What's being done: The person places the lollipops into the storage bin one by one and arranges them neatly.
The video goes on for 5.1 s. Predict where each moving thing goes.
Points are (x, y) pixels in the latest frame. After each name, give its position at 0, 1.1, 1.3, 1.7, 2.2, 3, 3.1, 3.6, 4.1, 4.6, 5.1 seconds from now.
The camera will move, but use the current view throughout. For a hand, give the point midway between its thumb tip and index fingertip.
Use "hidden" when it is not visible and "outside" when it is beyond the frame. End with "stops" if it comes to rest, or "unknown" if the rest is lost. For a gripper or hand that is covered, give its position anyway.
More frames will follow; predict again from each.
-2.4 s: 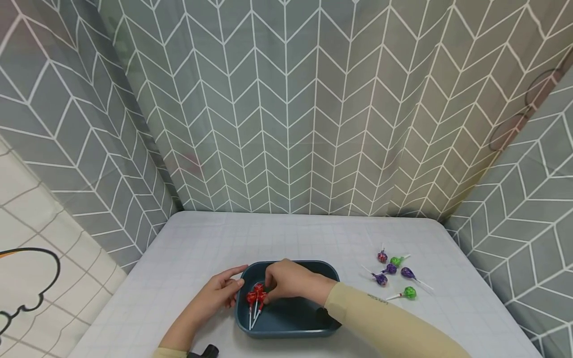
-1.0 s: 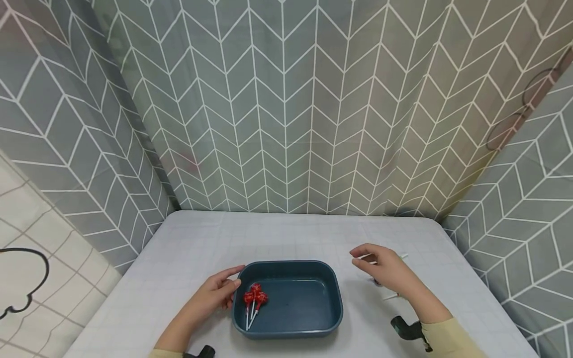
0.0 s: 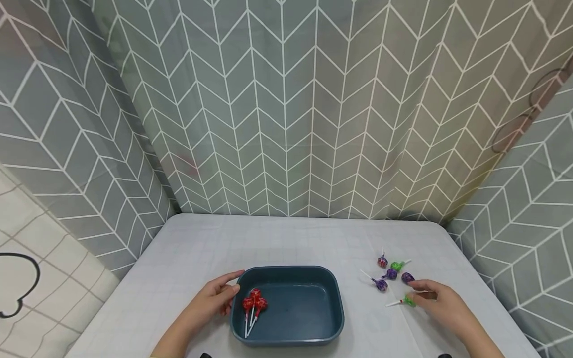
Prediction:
green lollipop: (406, 300) (407, 290) (407, 289) (403, 288) (378, 272) (302, 274) (298, 275) (280, 272) (271, 283) (269, 294) (268, 297)
right hand: (409, 294) (407, 292) (407, 289) (403, 286) (376, 271) (298, 275) (293, 277) (277, 274) (266, 285) (265, 297) (264, 302)

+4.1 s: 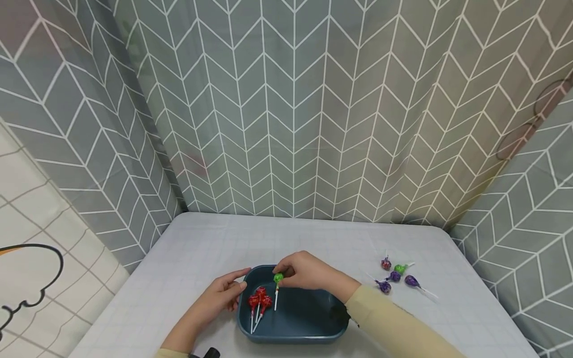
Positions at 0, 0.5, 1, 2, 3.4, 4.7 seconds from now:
green lollipop: (278, 281) (276, 292) (274, 296) stops
right hand: (273, 283) (272, 295) (271, 300) (271, 298) (319, 260) (395, 248)

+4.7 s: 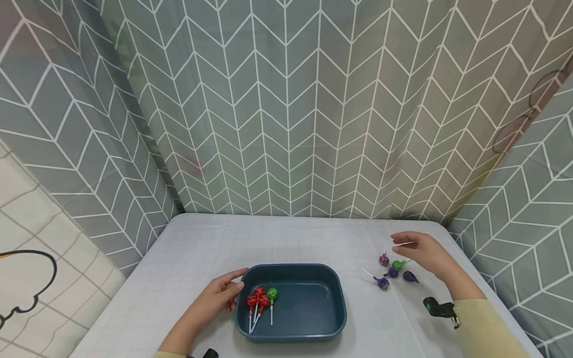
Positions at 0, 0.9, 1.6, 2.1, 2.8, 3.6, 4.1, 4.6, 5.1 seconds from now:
green lollipop with red patch: (398, 264) (397, 262) (397, 260) (396, 246) (382, 246) (349, 260) (324, 266) (304, 280) (293, 291)
right hand: (392, 245) (396, 265) (396, 263) (393, 247) (376, 248) (342, 259) (319, 267) (299, 282) (289, 293)

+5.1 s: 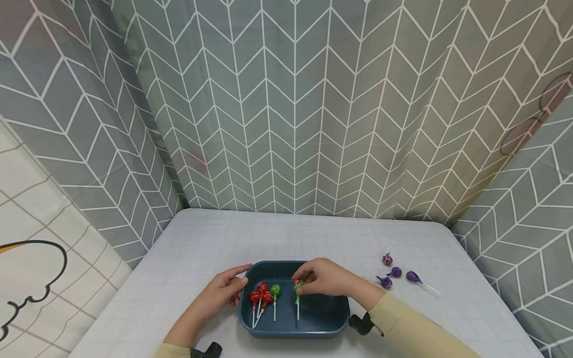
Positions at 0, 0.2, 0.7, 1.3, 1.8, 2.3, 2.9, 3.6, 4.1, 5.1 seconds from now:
green lollipop with red patch: (297, 288) (295, 292) (288, 299) stops
right hand: (293, 290) (290, 294) (286, 301) (283, 302) (282, 302) (282, 302) (284, 296) (313, 269) (351, 264) (392, 280)

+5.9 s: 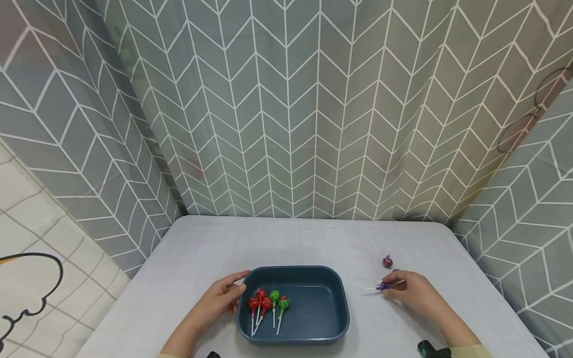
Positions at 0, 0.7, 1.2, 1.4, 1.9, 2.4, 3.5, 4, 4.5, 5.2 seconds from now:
purple lollipop: (382, 288) (383, 280) (384, 278) (381, 278) (383, 279) (377, 277) (331, 275) (313, 284) (301, 291) (291, 296)
right hand: (383, 291) (382, 280) (381, 275) (381, 275) (379, 276) (374, 275) (330, 274) (310, 283) (297, 289) (289, 296)

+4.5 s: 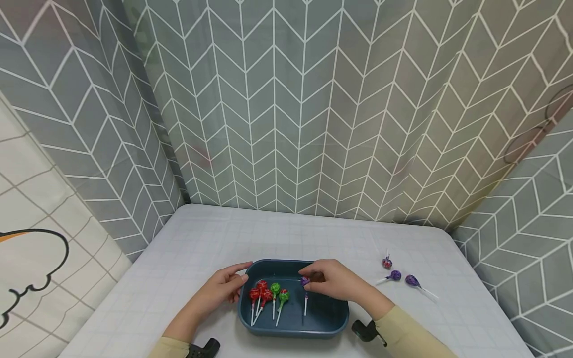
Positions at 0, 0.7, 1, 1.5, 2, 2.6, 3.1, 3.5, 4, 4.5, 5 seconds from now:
purple lollipop: (305, 286) (294, 290) (295, 290) (292, 289) stops
right hand: (301, 284) (292, 291) (291, 292) (289, 291) (288, 291) (288, 291) (288, 291) (288, 291) (289, 290) (296, 280) (316, 270)

